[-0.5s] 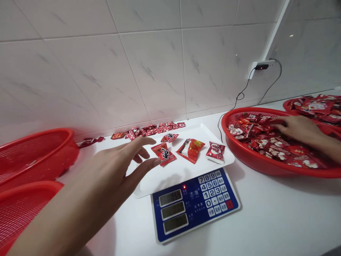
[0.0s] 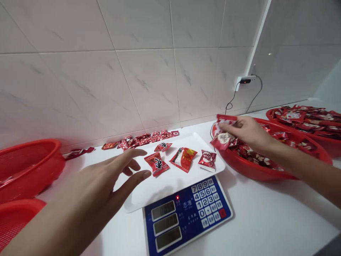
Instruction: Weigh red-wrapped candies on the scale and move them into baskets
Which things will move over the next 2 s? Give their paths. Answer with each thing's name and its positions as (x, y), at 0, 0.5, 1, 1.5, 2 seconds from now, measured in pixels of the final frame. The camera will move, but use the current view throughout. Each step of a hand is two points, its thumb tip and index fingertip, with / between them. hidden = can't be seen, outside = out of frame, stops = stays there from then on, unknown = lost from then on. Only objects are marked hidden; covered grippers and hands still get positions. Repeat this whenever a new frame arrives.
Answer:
pinkish-red candy packet with white label: (222, 140) (173, 173) stops
dark red candy packet: (226, 122) (203, 119) (245, 117) (242, 119) (241, 134)
left hand: (147, 167)/(145, 158) (148, 173)/(146, 156) (154, 171)/(150, 162) (156, 172)/(152, 162) (183, 172)/(173, 139)
right hand: (216, 124)/(220, 130) (196, 117)/(192, 116) (235, 113)/(239, 115) (235, 119)/(235, 118) (246, 131)/(239, 129)

